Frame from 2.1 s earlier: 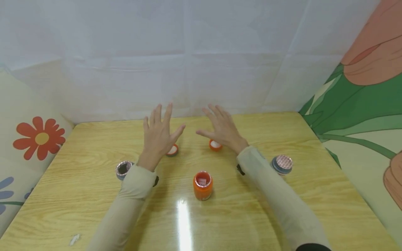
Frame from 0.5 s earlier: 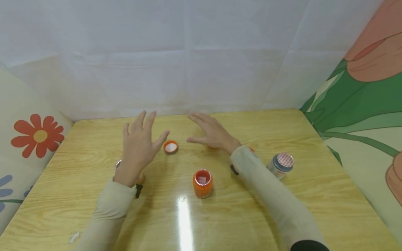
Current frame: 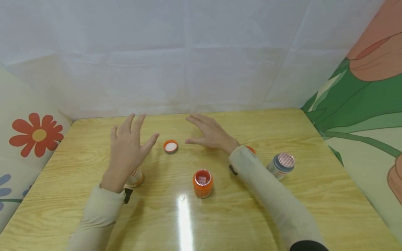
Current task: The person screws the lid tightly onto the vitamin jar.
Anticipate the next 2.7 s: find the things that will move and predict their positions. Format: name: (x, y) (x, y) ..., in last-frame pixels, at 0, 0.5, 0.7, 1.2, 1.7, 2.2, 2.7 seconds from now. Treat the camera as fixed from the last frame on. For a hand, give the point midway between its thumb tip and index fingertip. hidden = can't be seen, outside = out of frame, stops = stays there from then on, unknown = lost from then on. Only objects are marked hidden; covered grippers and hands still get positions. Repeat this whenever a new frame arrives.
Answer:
left hand: (150, 126) (144, 130) (140, 133) (134, 140) (129, 146) (127, 153) (128, 160)
right hand: (187, 130) (183, 133) (182, 134) (179, 137) (175, 140) (173, 142) (169, 143)

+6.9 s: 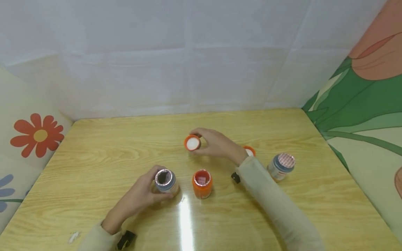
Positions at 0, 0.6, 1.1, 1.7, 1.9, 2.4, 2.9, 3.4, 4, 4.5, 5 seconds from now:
gray vitamin jar with white label: (166, 183) (177, 195) (185, 196) (190, 190) (189, 191) (188, 199) (191, 205) (192, 208) (197, 206) stops
gray lid with orange rim: (193, 143) (202, 142) (209, 146) (219, 148) (223, 150) (227, 164) (225, 182) (222, 192) (218, 196) (214, 199) (213, 202)
left hand: (172, 188) (182, 201) (190, 202) (194, 196) (194, 198) (193, 205) (195, 211) (198, 212) (200, 212) (203, 211) (204, 212)
right hand: (193, 144) (202, 145) (209, 148) (220, 149) (223, 152) (227, 166) (224, 186) (221, 196) (217, 199) (213, 201) (210, 204)

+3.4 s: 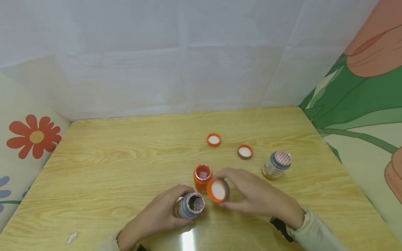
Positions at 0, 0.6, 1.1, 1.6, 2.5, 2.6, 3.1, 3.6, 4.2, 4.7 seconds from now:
gray lid with orange rim: (219, 190) (216, 194) (211, 198) (210, 200) (210, 201) (210, 201) (210, 205) stops
right hand: (218, 194) (214, 197) (210, 199) (207, 202) (206, 204) (206, 203) (208, 210) (207, 209) stops

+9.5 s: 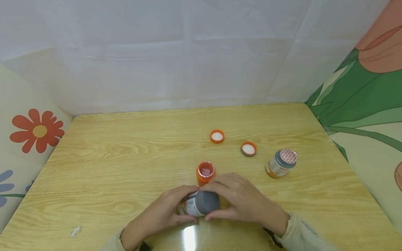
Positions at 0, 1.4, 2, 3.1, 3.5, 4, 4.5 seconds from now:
gray vitamin jar with white label: (191, 205) (190, 205) (190, 205) (190, 205) (184, 194) (169, 175) (147, 158)
gray lid with orange rim: (209, 202) (207, 204) (208, 203) (207, 202) (189, 187) (166, 169) (142, 151)
left hand: (200, 209) (200, 208) (200, 209) (199, 209) (189, 196) (171, 176) (147, 158)
right hand: (204, 208) (203, 210) (204, 208) (204, 209) (207, 199) (209, 187) (210, 180)

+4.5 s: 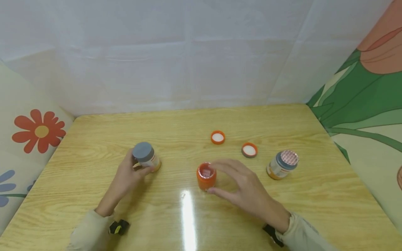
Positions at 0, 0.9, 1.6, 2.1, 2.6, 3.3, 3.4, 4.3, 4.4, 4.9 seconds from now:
gray vitamin jar with white label: (148, 158) (127, 149) stops
gray lid with orange rim: (143, 151) (120, 141) stops
left hand: (148, 158) (125, 148) (114, 145) (143, 148) (165, 140) (182, 134) (184, 133) (204, 130) (205, 129) (211, 131)

